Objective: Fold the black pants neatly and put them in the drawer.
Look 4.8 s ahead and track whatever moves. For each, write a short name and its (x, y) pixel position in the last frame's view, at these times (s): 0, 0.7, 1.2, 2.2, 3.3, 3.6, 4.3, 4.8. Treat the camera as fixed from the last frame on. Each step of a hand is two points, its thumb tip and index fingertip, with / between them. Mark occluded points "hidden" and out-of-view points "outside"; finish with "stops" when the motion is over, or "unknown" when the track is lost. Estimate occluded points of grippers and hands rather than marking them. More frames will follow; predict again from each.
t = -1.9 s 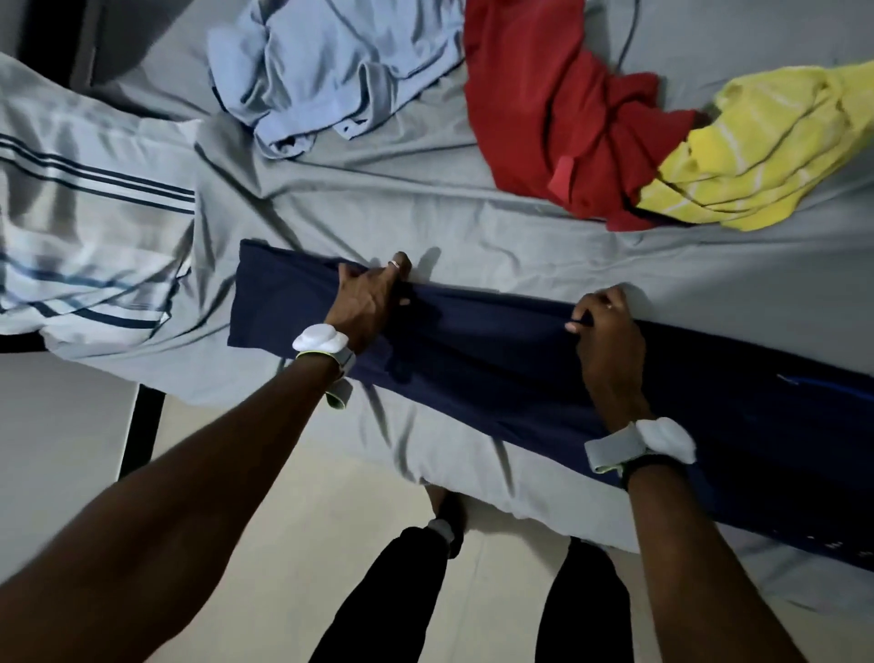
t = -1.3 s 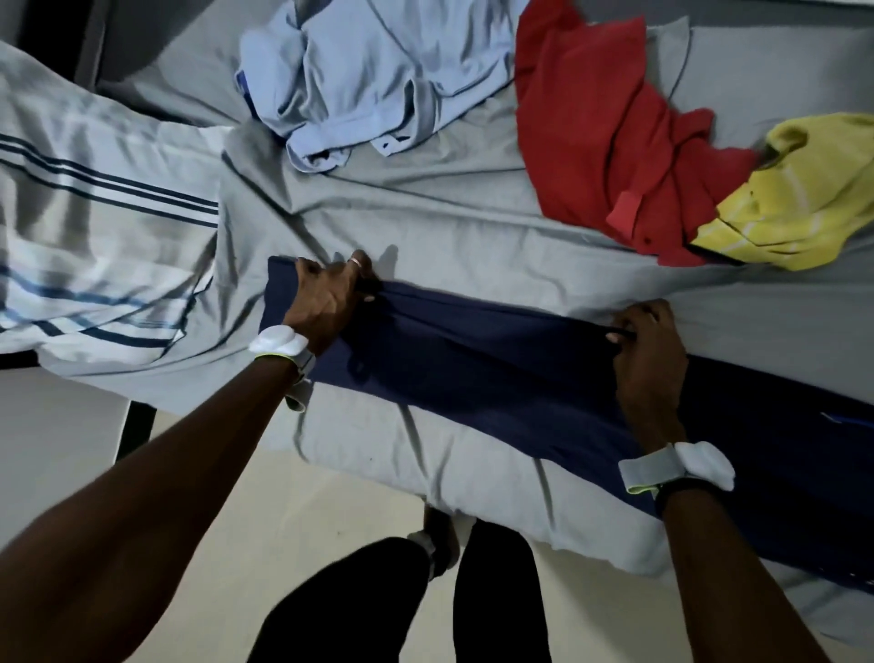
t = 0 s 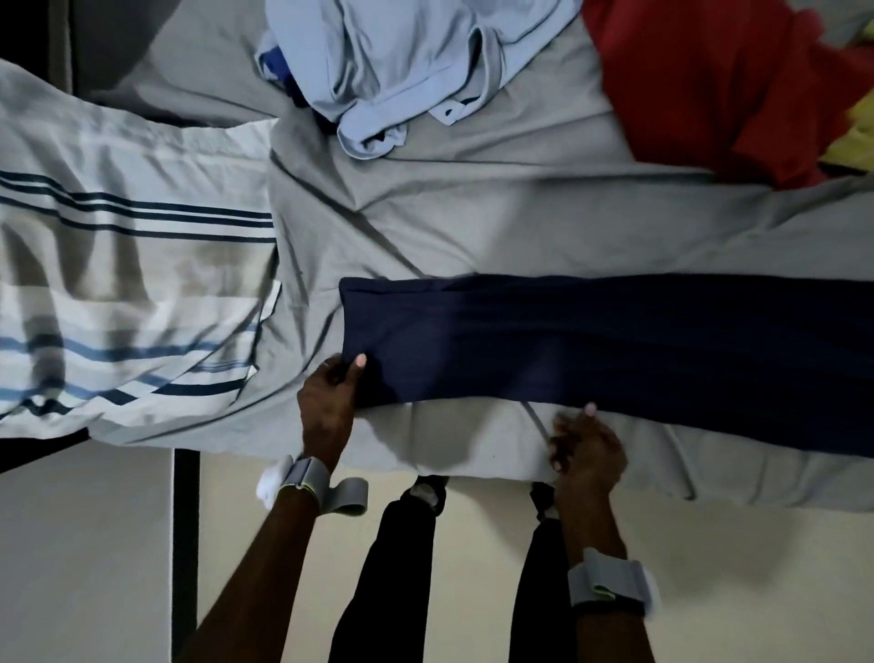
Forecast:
navy blue pants: (655, 350) (588, 357) (574, 354) (579, 349) (685, 345) (695, 350) (781, 363) (826, 366)
left hand: (368, 359)/(361, 363) (352, 310)/(353, 289) (344, 337)/(333, 304) (381, 389)/(370, 362) (446, 361)/(448, 371) (441, 375)/(441, 369) (430, 339)/(468, 287) (499, 289)/(510, 292)
right hand: (584, 413)/(572, 420) (606, 421)/(617, 428) (380, 338)/(362, 276) (379, 314)/(380, 315) (475, 283)/(462, 275) (470, 300)/(474, 278) (496, 410)/(485, 363) (509, 405)/(506, 342)

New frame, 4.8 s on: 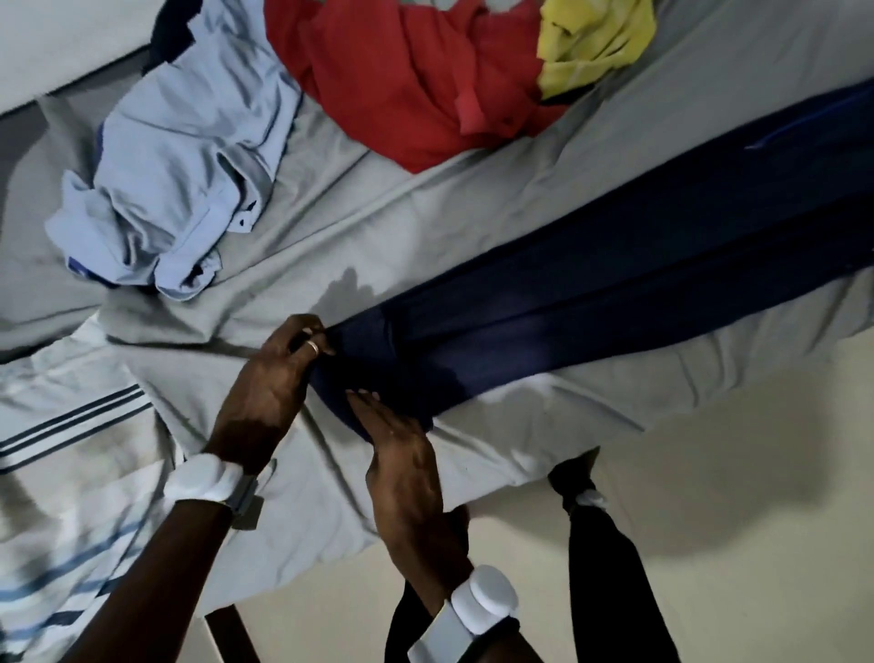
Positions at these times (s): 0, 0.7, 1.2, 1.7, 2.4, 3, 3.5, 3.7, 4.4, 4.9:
navy blue pants: (628, 267) (782, 207) (801, 210) (777, 219) (772, 218) (801, 203) outside outside (867, 185) outside
left hand: (322, 350)/(339, 345) (600, 219)/(581, 201) (709, 193)/(686, 169) (543, 261)/(550, 216) (512, 275)/(558, 227) (574, 223)/(601, 221) outside outside outside/(866, 102) outside
right hand: (392, 443)/(358, 390) (652, 306)/(635, 308) (749, 274)/(753, 280) (577, 353)/(581, 357) (579, 360)/(580, 367) (651, 337)/(619, 355) outside outside outside outside

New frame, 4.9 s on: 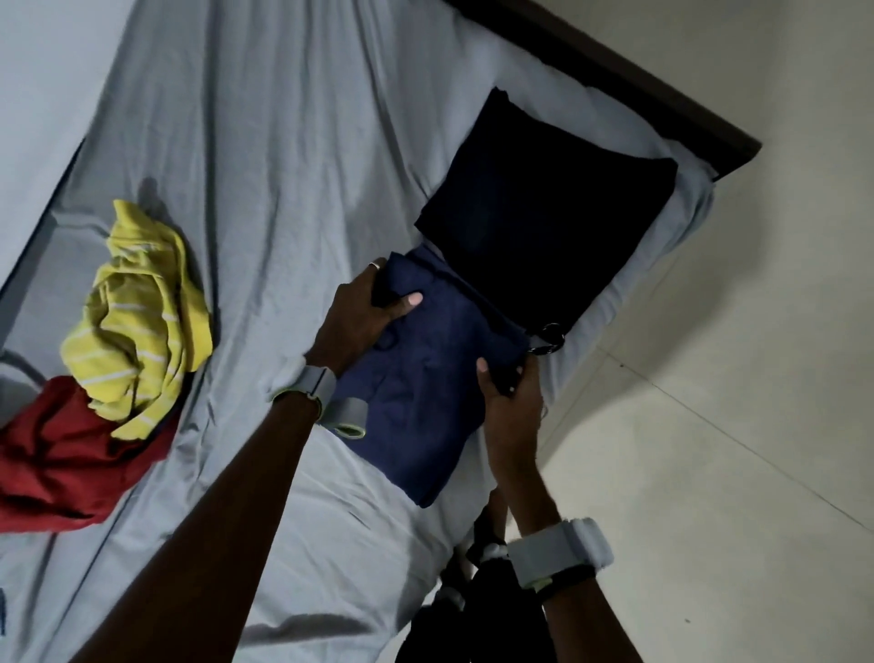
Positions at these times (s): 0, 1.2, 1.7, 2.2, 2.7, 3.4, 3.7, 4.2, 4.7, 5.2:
navy blue pants: (430, 372) (504, 220) (516, 216) (514, 214) (517, 209) (520, 211) (517, 203) (619, 194) hidden hidden
left hand: (420, 296)/(392, 270) (472, 238)/(449, 259) (489, 242)/(444, 261) (488, 244)/(440, 262) (481, 227)/(443, 260) (496, 213)/(464, 253) (472, 198)/(447, 227) (540, 149)/(506, 205) unknown
right hand: (481, 362)/(505, 346) (509, 147)/(516, 121) (516, 159)/(527, 109) (513, 162)/(522, 113) (508, 153)/(541, 118) (514, 169)/(543, 141) (522, 162)/(539, 140) (679, 133)/(699, 118) unknown

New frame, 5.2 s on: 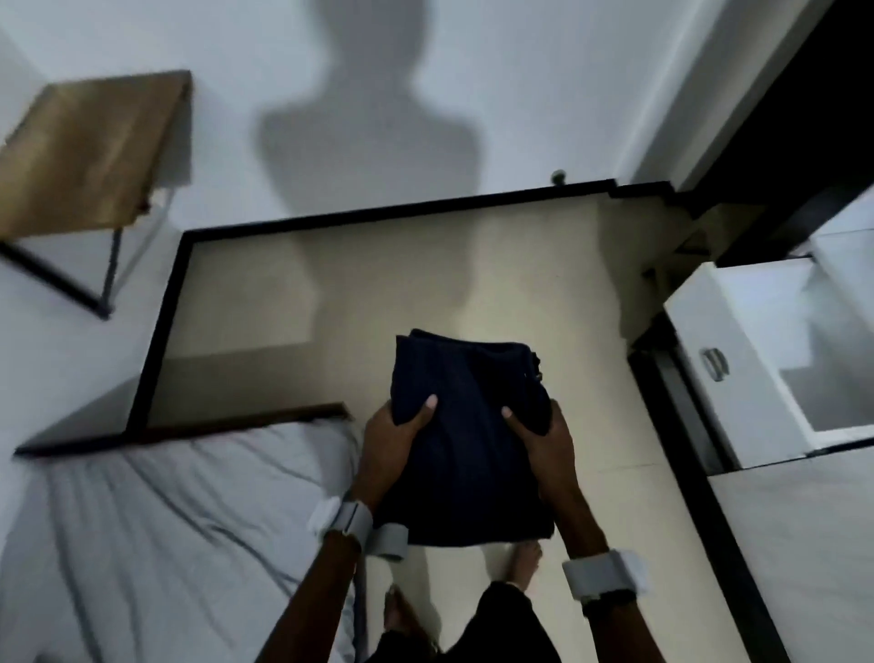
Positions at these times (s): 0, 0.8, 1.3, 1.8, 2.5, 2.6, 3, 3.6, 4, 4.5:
navy blue pants: (467, 440) (793, 352) (858, 346) (821, 375) (819, 385) (816, 388) (825, 383) stops
left hand: (441, 398)/(431, 396) (808, 303)/(773, 305) outside/(856, 311) (831, 355)/(804, 347) (784, 367)/(810, 343) (781, 366)/(802, 349) (804, 368)/(869, 346) (805, 368)/(838, 349) (857, 364)/outside (870, 471)/outside
right hand: (503, 409)/(520, 405) (846, 355)/(856, 368) outside (862, 402)/(863, 408) (830, 391)/(862, 396) (820, 391)/(838, 399) (787, 377)/(836, 393) (849, 376)/outside outside outside

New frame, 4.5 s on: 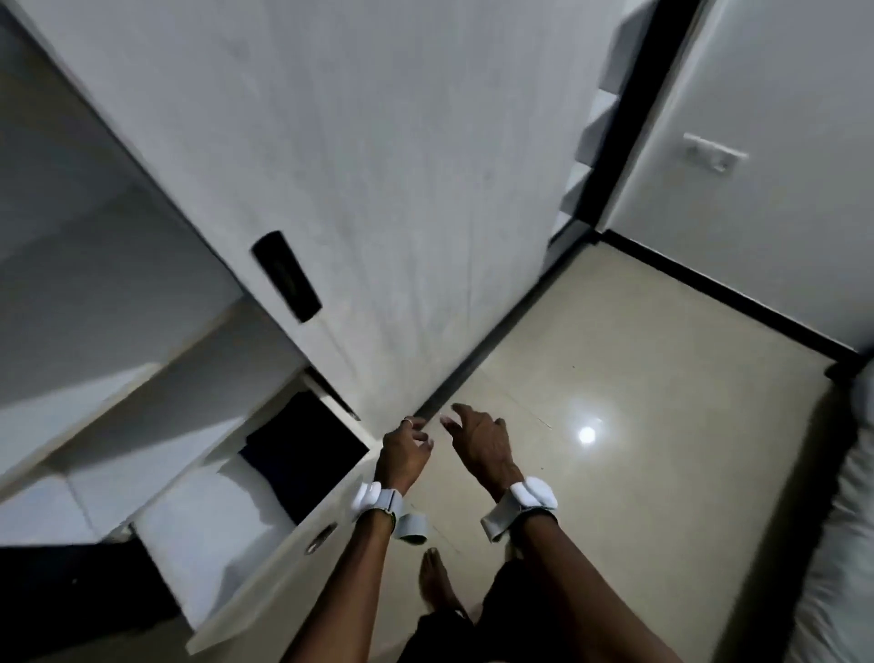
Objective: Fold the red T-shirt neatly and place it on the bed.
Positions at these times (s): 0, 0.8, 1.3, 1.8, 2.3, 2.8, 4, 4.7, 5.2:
left hand: (432, 442)/(424, 428) (830, 465)/(828, 449) outside outside outside outside outside outside outside
right hand: (447, 419)/(453, 410) outside outside outside outside outside outside outside outside

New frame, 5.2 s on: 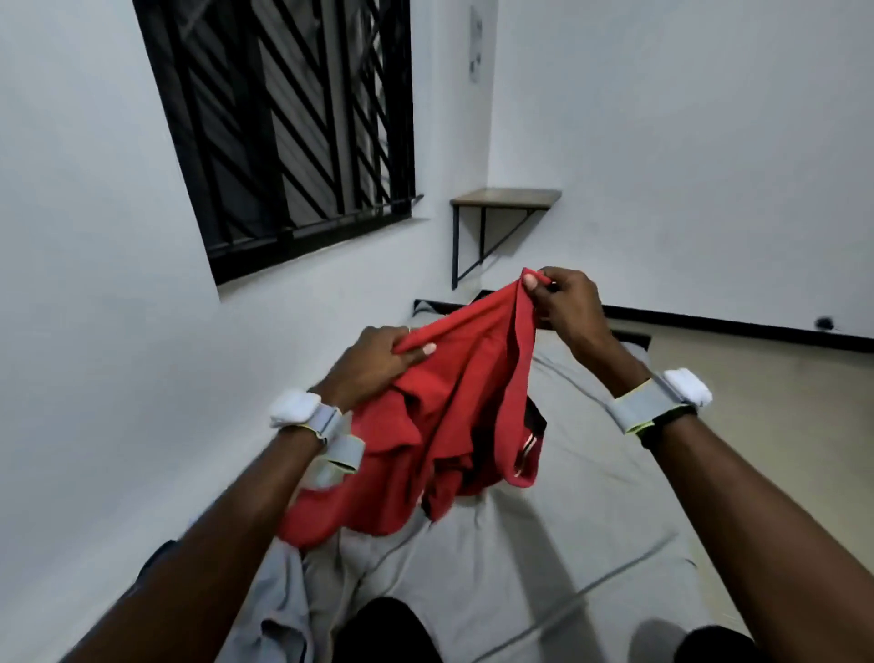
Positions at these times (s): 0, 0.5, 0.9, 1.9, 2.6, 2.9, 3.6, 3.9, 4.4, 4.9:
red T-shirt: (437, 417) (446, 362) (438, 348) (458, 374) (482, 392) (444, 382) (413, 374) (412, 379) (474, 359) (515, 374)
left hand: (439, 346)/(421, 357) (393, 225)/(398, 227) (373, 178)/(374, 193) (403, 220)/(432, 237) (436, 225)/(442, 222) (440, 180)/(447, 179) (394, 148)/(401, 148) (395, 149)/(402, 151) (437, 194)/(446, 192) (388, 234)/(411, 236)
right hand: (524, 274)/(526, 294) (559, 216)/(569, 237) (562, 234)/(558, 237) (531, 297)/(529, 263) (527, 295)/(533, 264) (488, 400)/(500, 382) (467, 448)/(444, 463) (416, 469)/(426, 453) (591, 368)/(578, 357) (680, 304)/(670, 312)

